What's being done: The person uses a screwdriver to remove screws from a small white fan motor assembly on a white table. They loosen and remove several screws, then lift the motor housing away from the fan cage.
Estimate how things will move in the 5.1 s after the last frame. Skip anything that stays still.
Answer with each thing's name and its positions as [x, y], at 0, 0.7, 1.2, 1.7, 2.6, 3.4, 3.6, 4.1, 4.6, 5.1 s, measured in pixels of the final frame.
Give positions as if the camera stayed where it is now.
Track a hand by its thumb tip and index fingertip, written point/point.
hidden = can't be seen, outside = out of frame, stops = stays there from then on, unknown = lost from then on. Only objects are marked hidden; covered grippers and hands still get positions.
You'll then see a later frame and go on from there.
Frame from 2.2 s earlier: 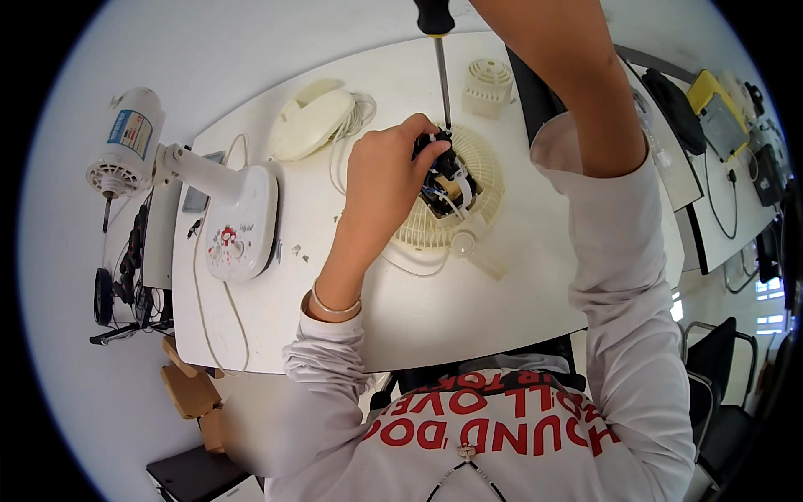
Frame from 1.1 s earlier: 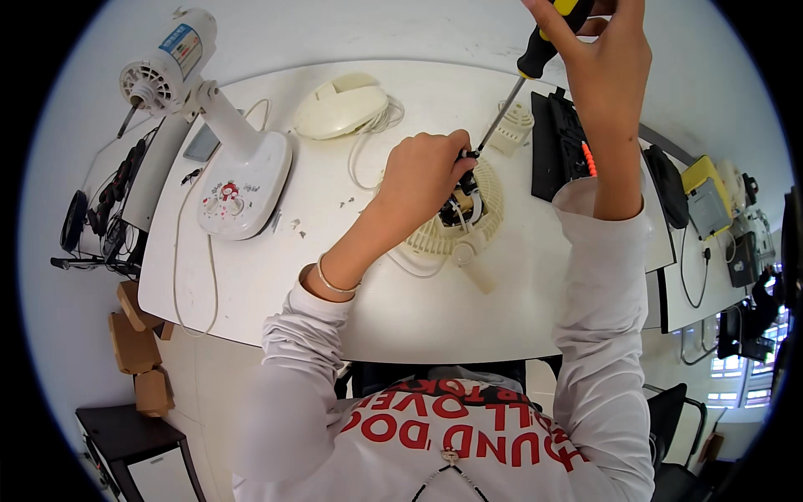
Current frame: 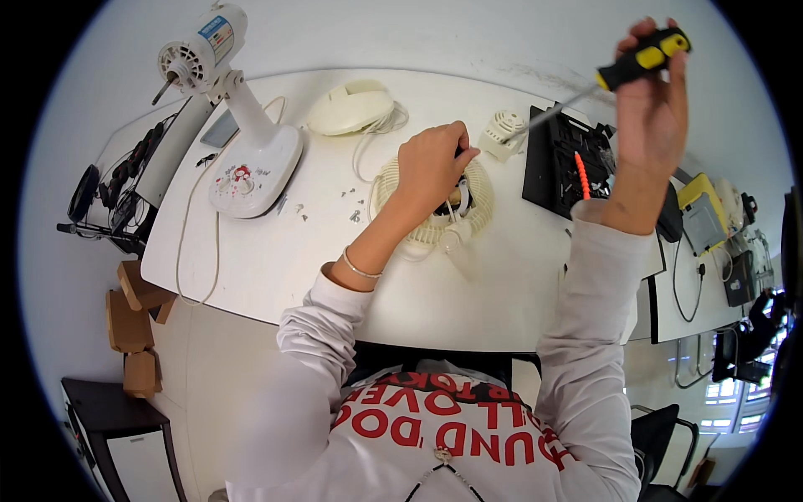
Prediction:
black and yellow screwdriver: [601, 82] [667, 266] [654, 319] [632, 283] [585, 265] [591, 265] [586, 264] [587, 266] [587, 280] [576, 256]
small silver screw: hidden hidden hidden hidden hidden [471, 274] [473, 276] [471, 276] [462, 288] [448, 274]
left hand: [474, 150]/[460, 150] [544, 198]/[540, 192] [544, 191]/[545, 187] [454, 192]/[457, 181] [309, 221]/[307, 217] [463, 284]/[465, 273] [468, 285]/[469, 275] [465, 286]/[467, 275] [460, 295]/[460, 282] [445, 283]/[445, 269]
right hand: [682, 57]/[657, 23] [719, 262]/[720, 223] [703, 312]/[706, 282] [681, 265]/[680, 235] [630, 232]/[625, 201] [647, 251]/[638, 235] [650, 256]/[640, 239] [649, 258]/[640, 240] [657, 274]/[647, 256] [657, 262]/[653, 203]

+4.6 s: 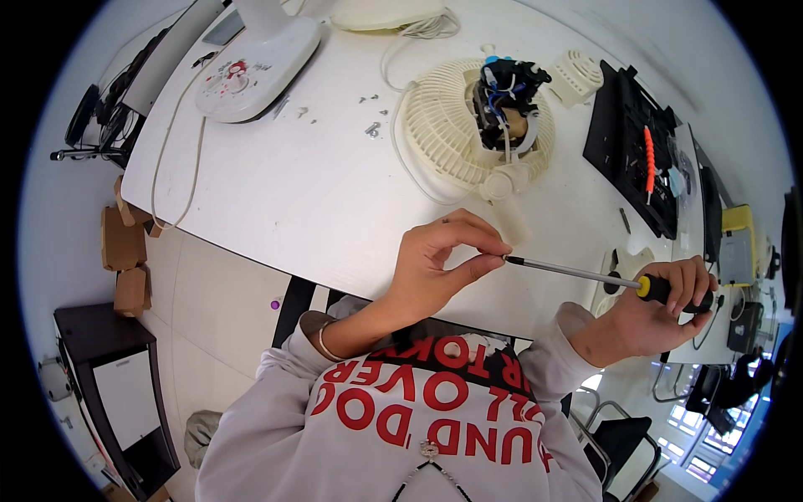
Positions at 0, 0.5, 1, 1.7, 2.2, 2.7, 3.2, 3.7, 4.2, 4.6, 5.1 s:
black and yellow screwdriver: [642, 286] [652, 260] [756, 208] [692, 95] [698, 90] [687, 81] [641, 5] [636, 4] outside outside outside
small silver screw: [503, 257] [488, 234] [557, 134] [553, 78] [548, 76] [542, 76] [569, 54] [565, 57] [569, 60] hidden hidden
left hand: [497, 265]/[503, 249] [482, 244]/[487, 226] [508, 131]/[515, 83] [531, 88]/[536, 74] stops
right hand: [714, 312]/[713, 289] [732, 312]/[749, 240] unknown

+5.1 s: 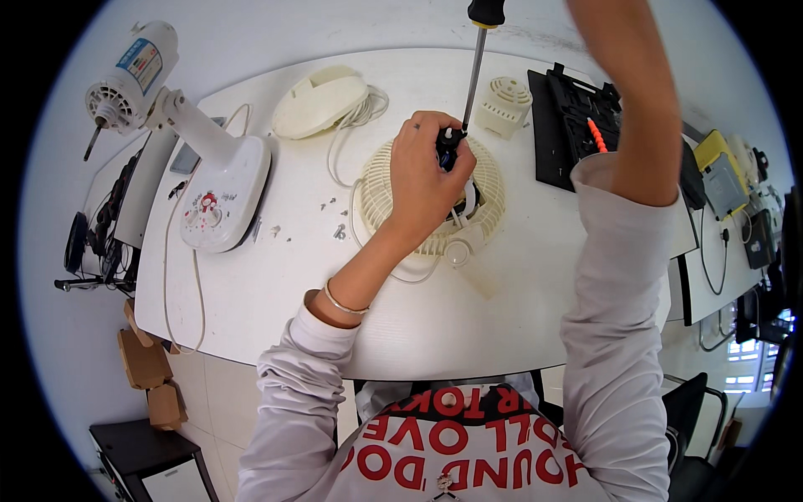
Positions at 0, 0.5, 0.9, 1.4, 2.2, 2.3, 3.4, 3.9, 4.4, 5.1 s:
black and yellow screwdriver: [483, 26] [490, 31] [500, 38] [495, 28] [497, 28] [494, 30] [500, 28] [533, 44] [603, 114] [631, 151]
right hand: outside outside outside outside outside outside outside [540, 9]/outside [661, 35]/[674, 18] [652, 128]/[664, 116]

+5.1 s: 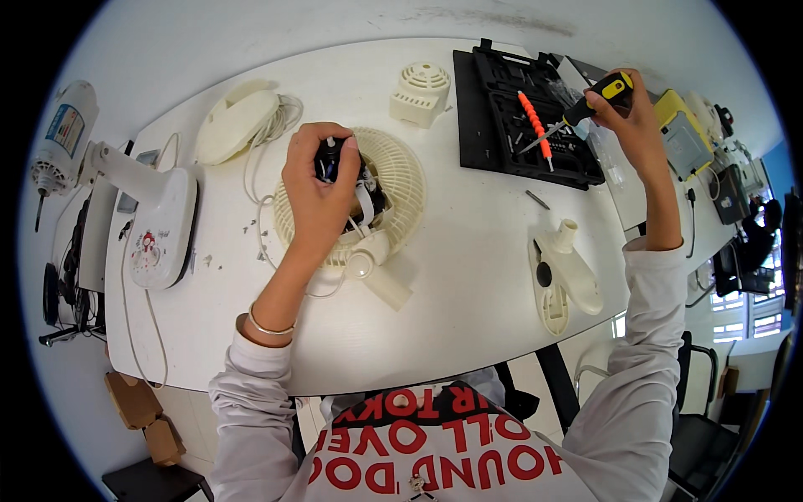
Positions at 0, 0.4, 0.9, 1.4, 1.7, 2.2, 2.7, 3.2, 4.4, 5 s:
black and yellow screwdriver: [567, 120] [577, 111] [578, 86] [505, 56] [553, 6] [567, 9] [554, 16] outside [440, 37] [412, 38]
small silver screw: [517, 154] [516, 146] [488, 122] [335, 135] [307, 89] [329, 82] [322, 82] [295, 75] [334, 143] [331, 140]
left hand: [350, 143]/[346, 138] [351, 145]/[347, 139] [361, 144]/[353, 130] [365, 141]/[361, 117] [322, 107]/[329, 94] [272, 101]/[282, 86] [261, 105]/[270, 93] [245, 97]/[262, 86] [332, 162]/[324, 150] [330, 154]/[321, 148]
right hand: [588, 92]/[603, 77] [603, 86]/[618, 71] [626, 63]/[641, 40] [632, 31]/outside unknown

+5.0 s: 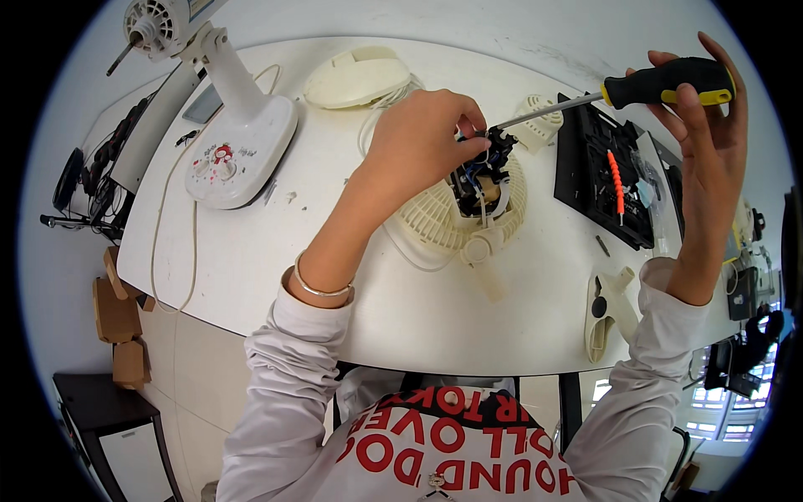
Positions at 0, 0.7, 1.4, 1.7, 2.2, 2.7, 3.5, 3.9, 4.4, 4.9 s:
black and yellow screwdriver: [605, 94] [604, 101] [609, 88] [605, 88] [603, 91] [599, 89] [599, 89] [597, 89] [591, 80] [572, 65]
right hand: [684, 83]/[685, 37] [688, 93]/[687, 49] [657, 47]/[701, 11] [648, 43]/[692, 6] [672, 50]/[698, 21] [664, 45]/[688, 12] [649, 51]/[684, 19] [657, 45]/[684, 17] [646, 22]/outside [625, 16]/outside

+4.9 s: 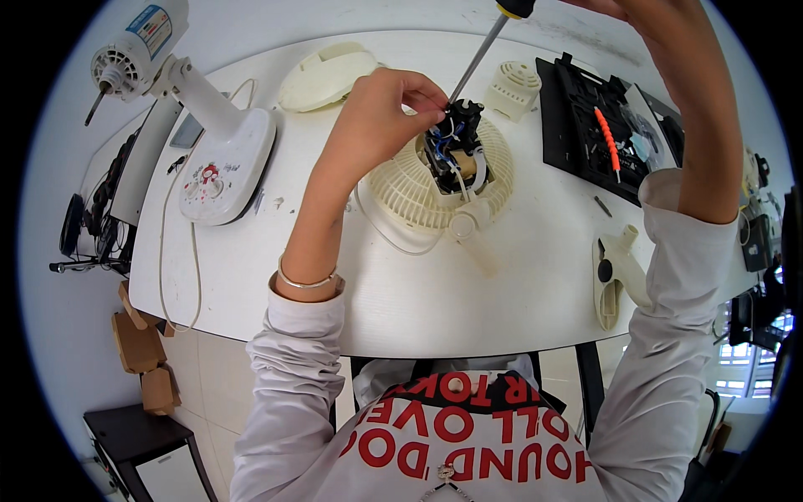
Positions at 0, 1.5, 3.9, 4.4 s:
black and yellow screwdriver: [507, 14] [492, 5] hidden [482, 15]

